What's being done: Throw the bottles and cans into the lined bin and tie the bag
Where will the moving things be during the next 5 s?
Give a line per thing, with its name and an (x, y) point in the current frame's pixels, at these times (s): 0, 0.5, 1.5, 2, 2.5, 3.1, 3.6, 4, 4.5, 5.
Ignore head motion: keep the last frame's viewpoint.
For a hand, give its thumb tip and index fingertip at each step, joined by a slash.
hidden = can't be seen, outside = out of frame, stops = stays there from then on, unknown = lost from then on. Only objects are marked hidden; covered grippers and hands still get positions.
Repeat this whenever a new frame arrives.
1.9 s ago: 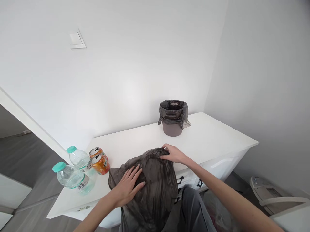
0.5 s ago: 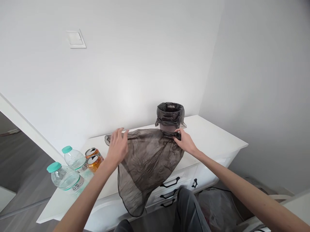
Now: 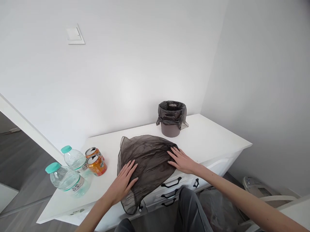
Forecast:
spare black trash bag: (145, 166) (147, 165) (147, 163) (149, 172) (141, 171) (143, 172) (138, 168) (142, 166) (143, 166) (142, 168)
left hand: (135, 180)/(138, 164) (129, 191)/(141, 178) (160, 167)/(160, 154) (151, 176)/(157, 166) (130, 193)/(135, 185) (132, 180)/(134, 182) (138, 172)/(143, 159) (140, 172)/(143, 160) (141, 171)/(143, 159) (123, 174)/(125, 163)
right hand: (168, 162)/(166, 152) (177, 174)/(169, 159) (178, 160)/(179, 159) (168, 180)/(164, 170) (133, 157)/(134, 157) (152, 181)/(146, 172) (146, 159)/(137, 155) (139, 165)/(135, 159) (142, 165)/(140, 157) (132, 178)/(131, 167)

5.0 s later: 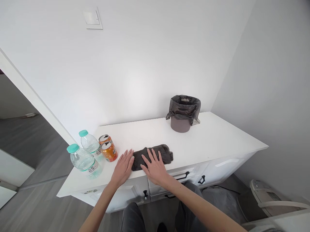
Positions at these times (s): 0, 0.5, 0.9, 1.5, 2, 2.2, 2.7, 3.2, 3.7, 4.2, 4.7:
spare black trash bag: (152, 157) (179, 146) (199, 142) stops
right hand: (143, 165)/(142, 155) (171, 151)/(169, 144) (195, 147)/(191, 139) (190, 153)/(187, 142) (192, 148)/(191, 138) (193, 146)/(192, 137) (191, 147)/(191, 138) (192, 147)/(192, 138) (191, 147)/(193, 136) (191, 147)/(193, 136) (193, 142)/(193, 132)

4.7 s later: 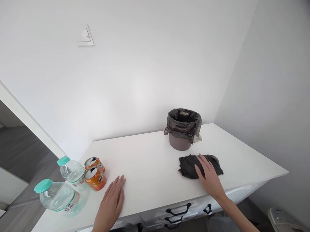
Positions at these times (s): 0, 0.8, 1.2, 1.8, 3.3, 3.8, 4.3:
small mauve plastic bin: (182, 138) (179, 138) (165, 151) (152, 166) (156, 165) stops
black bin liner bag: (184, 124) (181, 124) (166, 135) (153, 149) (157, 148) stops
clear bottle with teal cap: (59, 197) (59, 197) (59, 197) (59, 197) (59, 197) (105, 168) (150, 138)
left hand: (122, 193)/(126, 178) (121, 195)/(124, 181) (121, 195)/(124, 181) (121, 194)/(124, 181) (56, 186)/(48, 177) unknown
right hand: (195, 169)/(196, 155) (184, 128)/(184, 125) (171, 139)/(171, 136) (162, 159)/(158, 153) (179, 175)/(181, 183) (179, 174)/(182, 182) (179, 171)/(181, 180)

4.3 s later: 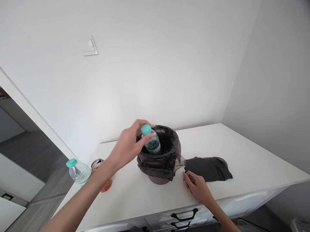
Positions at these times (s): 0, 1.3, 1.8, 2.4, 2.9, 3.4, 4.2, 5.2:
clear bottle with teal cap: (152, 141) (148, 153) stops
clear bottle with teal cap: (80, 173) (80, 173) (70, 170) (160, 140) (162, 153) (164, 154) hidden hidden
orange soda can: (98, 166) (98, 166) (98, 166) (98, 166) (98, 166) (104, 168) hidden (149, 148)
orange soda can: (107, 185) (107, 185) (107, 185) (107, 185) (107, 185) (107, 185) (107, 185) (103, 178)

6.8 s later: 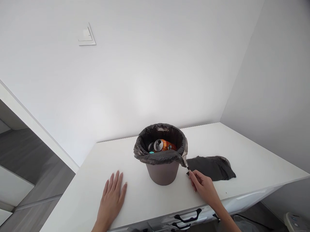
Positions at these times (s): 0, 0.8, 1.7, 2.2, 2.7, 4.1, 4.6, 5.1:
black bin liner bag: (160, 148) (160, 148) (160, 148) (160, 148) (160, 148) (159, 135) (158, 124) (160, 135)
clear bottle with teal cap: (152, 153) (152, 153) (152, 153) (152, 153) hidden hidden (149, 144) hidden
left hand: (125, 187)/(123, 172) (126, 188)/(124, 174) (125, 188)/(125, 174) (125, 189)/(125, 175) (137, 175)/(141, 165) (141, 154)/(140, 138) (134, 110)/(138, 112) unknown
right hand: (190, 173)/(191, 182) (189, 173)/(191, 182) (189, 173)/(192, 183) (188, 175)/(190, 184) (193, 149)/(190, 148) unknown

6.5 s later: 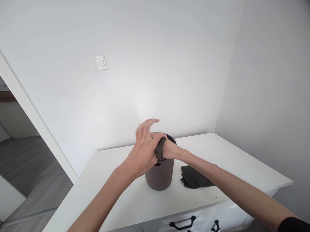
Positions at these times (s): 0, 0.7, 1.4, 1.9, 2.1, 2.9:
black bin liner bag: (161, 147) (165, 145) (166, 142) (160, 145) (160, 146) (151, 147)
left hand: (156, 146)/(165, 142) (159, 141)/(163, 147) (161, 138)/(162, 142) (161, 128)/(163, 138) (159, 132)/(158, 145) (146, 130)/(149, 137)
right hand: (149, 149)/(150, 149) (161, 136)/(168, 147) (170, 134)/(167, 132) (169, 135)/(158, 134) (169, 142)/(154, 134) (153, 143)/(156, 148)

